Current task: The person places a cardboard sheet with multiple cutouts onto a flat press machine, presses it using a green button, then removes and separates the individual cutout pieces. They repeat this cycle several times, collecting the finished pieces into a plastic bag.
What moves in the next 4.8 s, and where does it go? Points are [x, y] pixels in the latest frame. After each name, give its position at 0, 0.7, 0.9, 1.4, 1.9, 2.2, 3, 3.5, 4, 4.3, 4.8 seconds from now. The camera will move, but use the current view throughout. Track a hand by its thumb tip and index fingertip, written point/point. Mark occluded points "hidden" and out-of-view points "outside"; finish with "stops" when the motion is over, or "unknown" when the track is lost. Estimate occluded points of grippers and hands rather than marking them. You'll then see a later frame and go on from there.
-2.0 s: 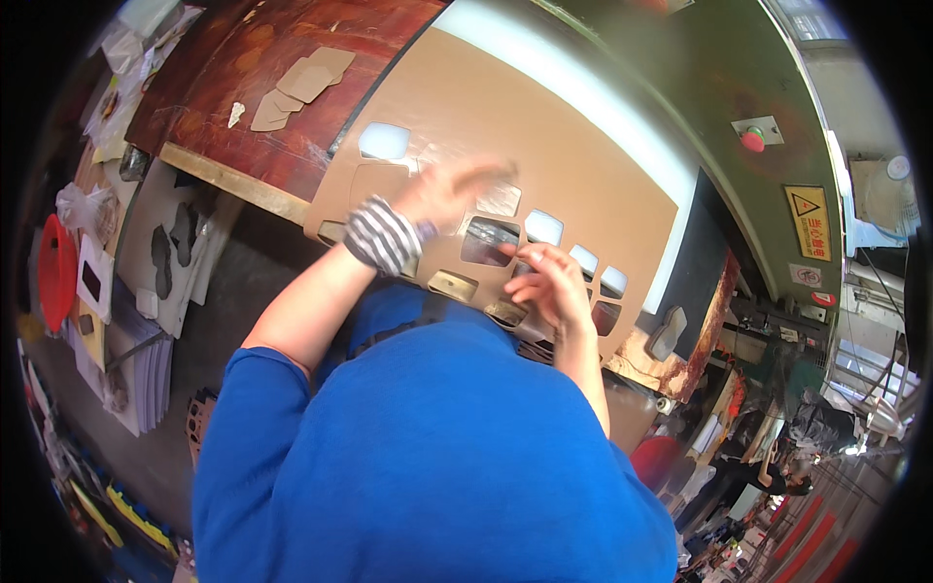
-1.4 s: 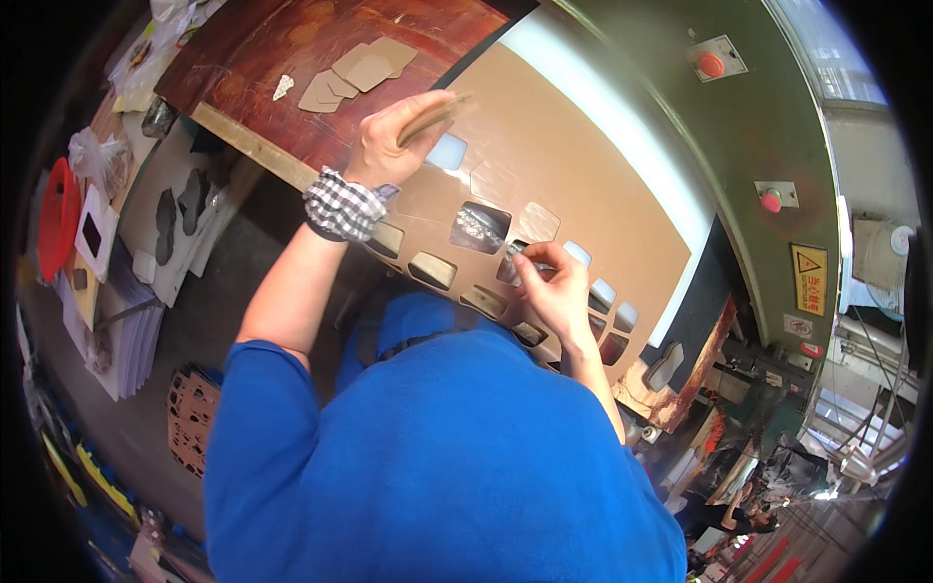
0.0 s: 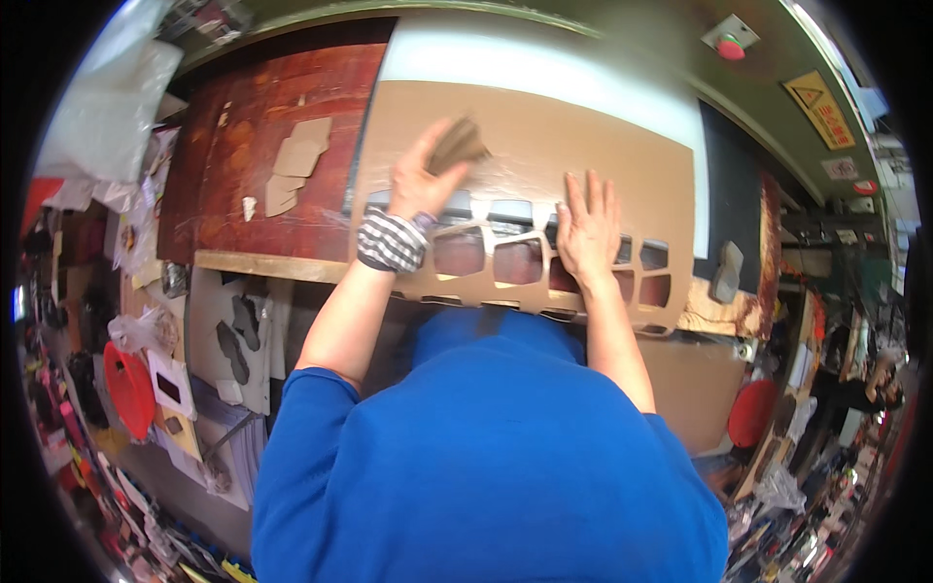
large brown cardboard sheet with cutouts: [528, 189] [524, 166] [538, 168] [537, 175] [548, 174] [548, 174] [514, 137] [536, 128] [531, 146] [512, 160] [518, 150]
grey metal cutting die: [726, 273] [726, 273] [726, 273] [729, 266] [473, 109] [422, 110] hidden hidden [420, 94] [491, 82] [487, 114]
stack of brown cut pieces: [458, 146] [315, 137] stops
red-brown wooden sliding press table: [262, 160] [262, 160] [262, 160] [262, 160] [262, 160] [262, 160] [308, 91] [379, 61] [276, 104] [283, 97] [268, 106]
left hand: [458, 170]/[446, 125] [443, 143]/[428, 111] [439, 144]/[424, 113] [436, 143]/[408, 112] [391, 141]/[380, 99] [388, 139]/[371, 97] [354, 104]/[346, 114] [349, 120]/[335, 130] [368, 181]/[360, 195] [373, 184]/[367, 193] [375, 172]/[367, 185]
right hand: [564, 207]/[571, 177] [597, 173]/[606, 149] [704, 221]/[724, 209] [716, 275]/[740, 264] [477, 145]/[507, 94] [429, 142]/[440, 81] [661, 48]/[722, 71] [662, 169]/[671, 176] [424, 117]/[440, 61] [485, 81]/[521, 57] [636, 69]/[691, 78]

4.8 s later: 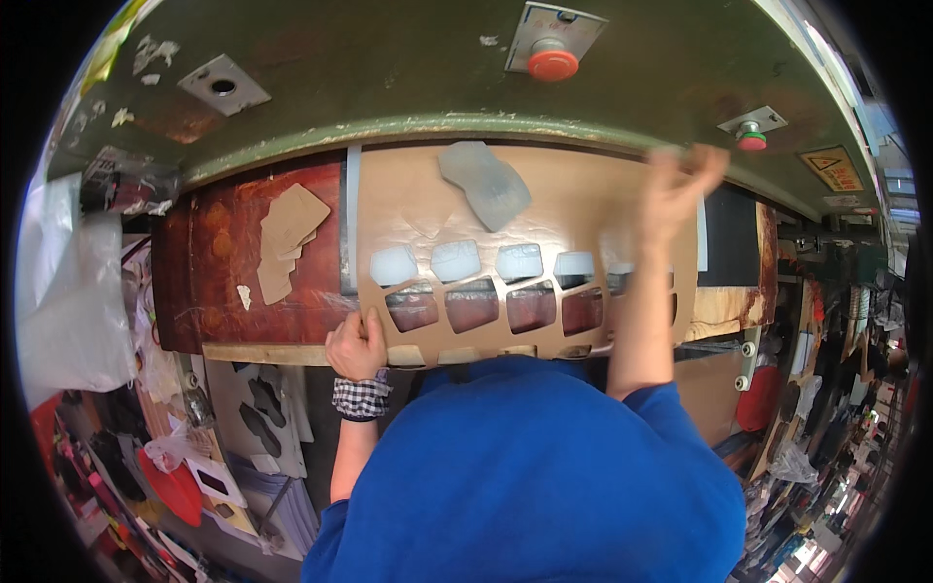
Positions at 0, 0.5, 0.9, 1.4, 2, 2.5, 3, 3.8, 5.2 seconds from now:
large brown cardboard sheet with cutouts: [518, 245] [515, 301] [525, 288] [544, 331] [512, 344] [510, 313] [513, 338] [507, 335] [466, 294]
grey metal cutting die: [485, 184] [485, 184] [485, 184] [463, 292] [545, 292] [535, 261] [546, 294] [537, 299] [560, 193]
small brown cut piece: hidden hidden hidden hidden hidden hidden [431, 374] [318, 379] [318, 379]
red-brown wooden sliding press table: [233, 262] [260, 333] [273, 370] [256, 354] [255, 357] [244, 337] [253, 369] [251, 377] [215, 374]
left hand: [372, 309]/[367, 323] [363, 319]/[358, 331] [361, 339]/[357, 352] [376, 414]/[370, 412] [381, 414]/[374, 412] [370, 368]/[365, 375] [432, 355]/[425, 344] [350, 390]/[351, 390] [390, 311]/[387, 311]
right hand: [652, 156]/[709, 151] [712, 263]/[753, 272] [684, 314]/[685, 312] [476, 351]/[510, 290] [540, 341]/[587, 304] [534, 294]/[570, 266] [552, 334]/[584, 306] [529, 338]/[571, 303] [609, 265]/[620, 251]

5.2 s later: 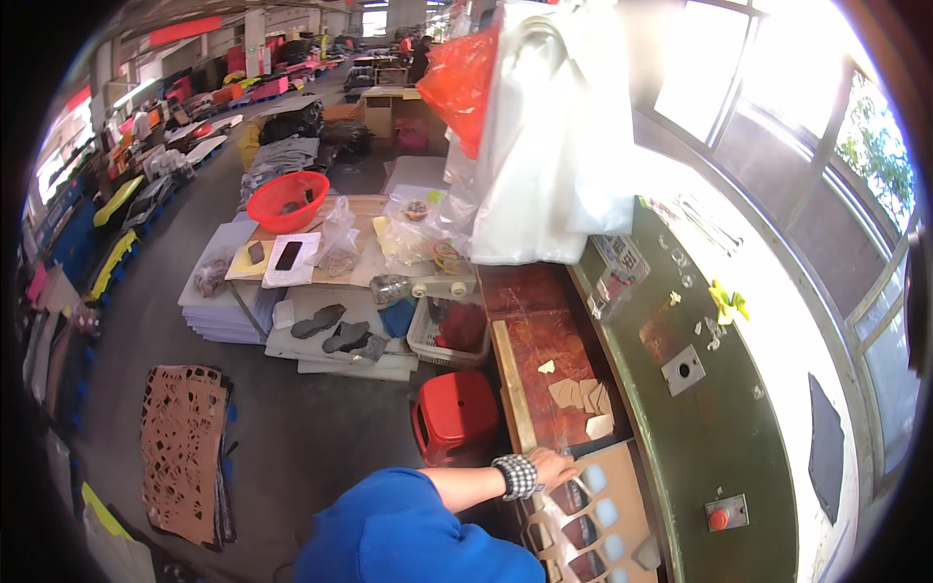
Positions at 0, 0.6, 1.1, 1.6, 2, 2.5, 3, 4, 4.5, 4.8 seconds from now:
large brown cardboard sheet with cutouts: [598, 517] [549, 571] [570, 563] [603, 548] [623, 556] [587, 560] [558, 568] [587, 568] outside outside
grey metal cutting die: [649, 554] [614, 582] outside [619, 582] [625, 579] [631, 574] outside outside [565, 549] outside
red-brown wooden sliding press table: [542, 343] [552, 378] [565, 373] [585, 366] [624, 403] [563, 369] [554, 372] [568, 358] [571, 382] [571, 382]
left hand: [573, 472]/[565, 469] [480, 473]/[469, 468] [499, 466]/[487, 460] [576, 444]/[558, 439] [581, 436]/[564, 432] [522, 455]/[511, 450] [470, 463]/[455, 460] [507, 461]/[498, 454] [580, 534]/[575, 535] [563, 427]/[549, 441]
right hand: outside outside outside outside outside outside outside outside [567, 576]/[589, 573] outside

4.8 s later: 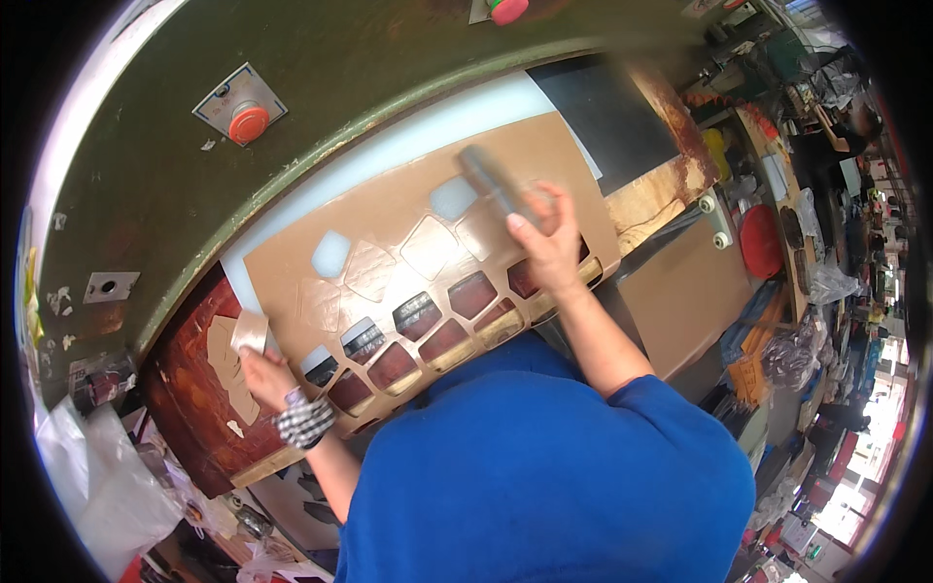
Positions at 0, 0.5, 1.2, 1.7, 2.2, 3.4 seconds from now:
large brown cardboard sheet with cutouts: [430, 262] [403, 232] [370, 207] [386, 214] [419, 240] [453, 241]
grey metal cutting die: [497, 187] [461, 145] [451, 131] [444, 121] [454, 159] [521, 156]
small brown cut piece: [249, 332] [248, 354] hidden hidden hidden hidden
red-brown wooden sliding press table: [197, 394] [187, 386] [181, 344] [172, 341] [192, 378] [206, 390]
left hand: [246, 347]/[269, 348] [308, 369]/[297, 377] [257, 311]/[254, 325] [259, 314]/[259, 323] [291, 376]/[296, 386] [422, 217]/[413, 211]
right hand: [506, 218]/[532, 182] [459, 178]/[492, 119] [463, 30]/outside [543, 141]/[552, 137] [461, 199]/[486, 132] [541, 176]/[558, 137]

